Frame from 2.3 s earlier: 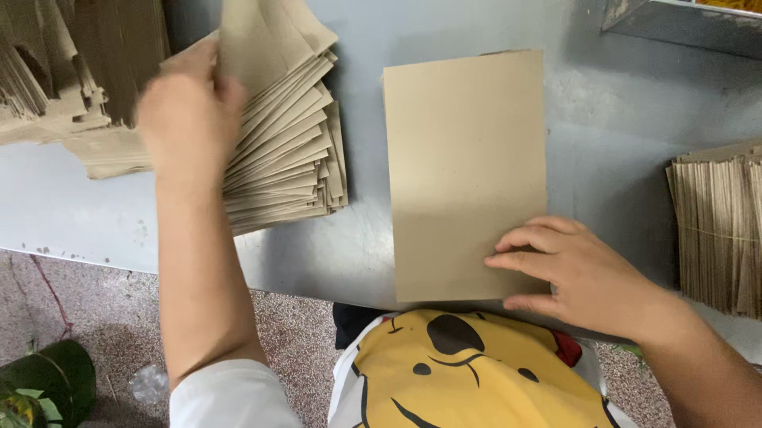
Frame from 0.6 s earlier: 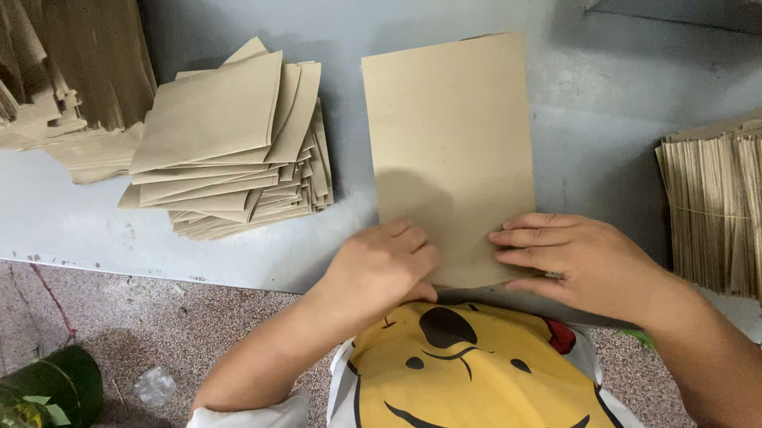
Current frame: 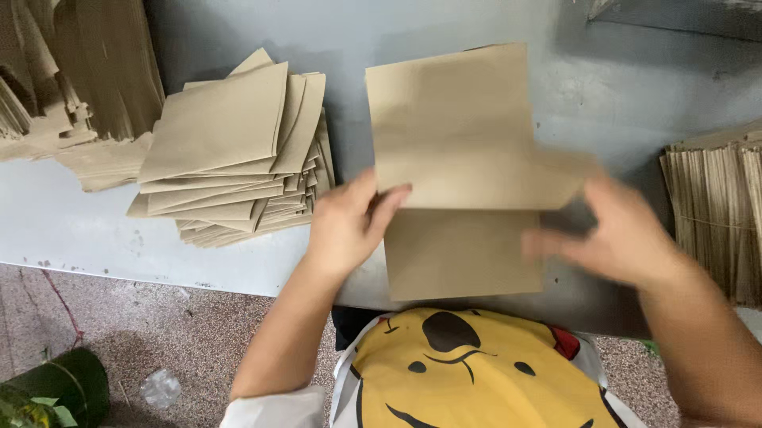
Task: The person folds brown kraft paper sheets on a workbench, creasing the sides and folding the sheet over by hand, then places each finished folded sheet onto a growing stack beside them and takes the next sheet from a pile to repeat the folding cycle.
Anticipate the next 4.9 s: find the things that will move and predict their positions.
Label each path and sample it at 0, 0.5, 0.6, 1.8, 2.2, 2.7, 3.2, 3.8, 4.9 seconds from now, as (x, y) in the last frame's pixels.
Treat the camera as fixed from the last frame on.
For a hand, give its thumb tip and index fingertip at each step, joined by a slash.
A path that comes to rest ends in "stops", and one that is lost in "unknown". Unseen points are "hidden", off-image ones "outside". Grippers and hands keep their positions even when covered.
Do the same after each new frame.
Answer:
brown kraft paper sheet: (462, 149) (447, 117) (447, 117) (453, 101) (241, 114) (242, 50) stops
brown kraft paper sheet: (464, 250) (464, 250) (464, 250) (464, 250) (464, 250) (454, 169) (454, 169) (454, 159) (450, 107)
left hand: (408, 193)/(389, 180) (411, 150)/(391, 112) (418, 173)/(390, 122) (429, 171)/(450, 135) (215, 176)/(232, 144) (431, 307)/(428, 278) (419, 317)/(425, 277) (411, 270)/(413, 228) (420, 163)/(398, 124)
right hand: (526, 241)/(543, 174) (508, 129)/(535, 74) (509, 136)/(518, 93) (500, 303)/(480, 266) (506, 304)/(490, 268) (513, 298)/(493, 257) (514, 308)/(490, 258) (525, 257)/(508, 237) (447, 190)/(446, 166)

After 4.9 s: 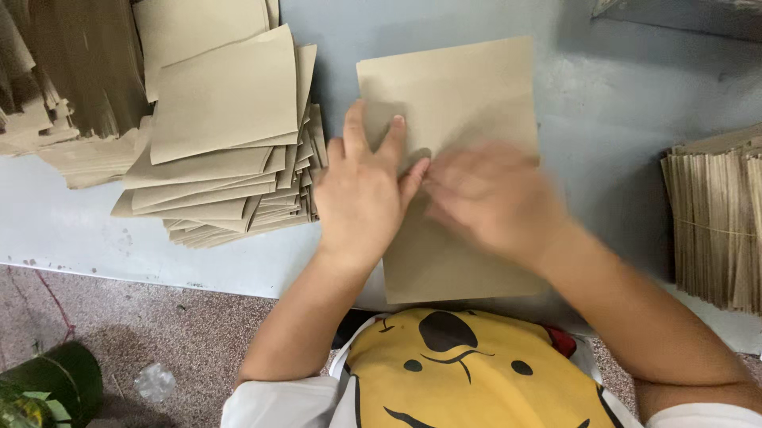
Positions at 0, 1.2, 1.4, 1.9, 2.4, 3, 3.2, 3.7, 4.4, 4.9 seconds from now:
brown kraft paper sheet: (450, 107) (206, 80) (208, 111) (208, 111) (208, 111) (208, 111) (208, 111) (208, 111) hidden hidden
brown kraft paper sheet: (458, 259) (458, 259) (458, 259) (462, 138) (453, 118) (447, 107) (446, 106) (416, 134) (203, 101) (203, 101)
brown kraft paper sheet: hidden hidden hidden (459, 247) (459, 247) (459, 247) (459, 247) (459, 247) (459, 247) (451, 172)
left hand: (417, 162)/(395, 122) (142, 157)/(166, 127) (207, 204)/(198, 158) (404, 180)/(384, 163) (402, 144)/(393, 124) (406, 181)/(416, 157) (398, 179)/(414, 155) (319, 170)/(324, 148) (399, 301)/(386, 270) (423, 309)/(423, 271)
right hand: (445, 190)/(444, 165) (496, 302)/(482, 260) (501, 293)/(489, 265) (543, 190)/(561, 124) (505, 138)/(548, 70) (441, 177)/(442, 164) (450, 174)/(448, 171) (504, 290)/(507, 255) (499, 291)/(486, 263) (499, 295)/(482, 256)

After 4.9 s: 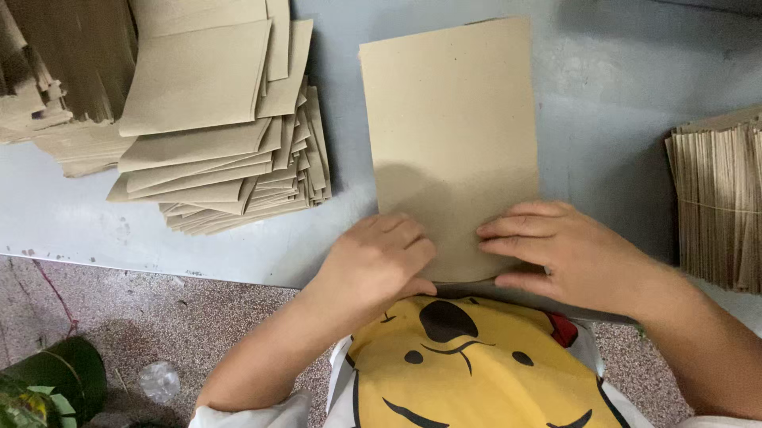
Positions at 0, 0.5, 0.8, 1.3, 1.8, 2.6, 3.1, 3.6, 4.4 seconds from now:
brown kraft paper sheet: (451, 152) (453, 143) (457, 108) (453, 94) (456, 90) (445, 75) (211, 66) stops
brown kraft paper sheet: hidden (462, 225) (462, 225) (462, 225) (462, 225) (462, 225) (462, 225) (449, 104) (448, 91)
left hand: (424, 297)/(423, 258) (406, 255)/(406, 220) (392, 146)/(350, 85) (390, 125)/(390, 106) (416, 169)/(387, 110) (362, 145)/(385, 100) (202, 158)/(199, 133) (395, 165)/(330, 86) (398, 158)/(403, 131)
right hand: (500, 282)/(483, 243) (520, 237)/(523, 220) (518, 111)/(566, 35) (509, 88)/(561, 12) (453, 196)/(439, 179) (499, 289)/(488, 237) (510, 276)/(501, 260) (514, 144)/(533, 75) (502, 125)/(515, 81)

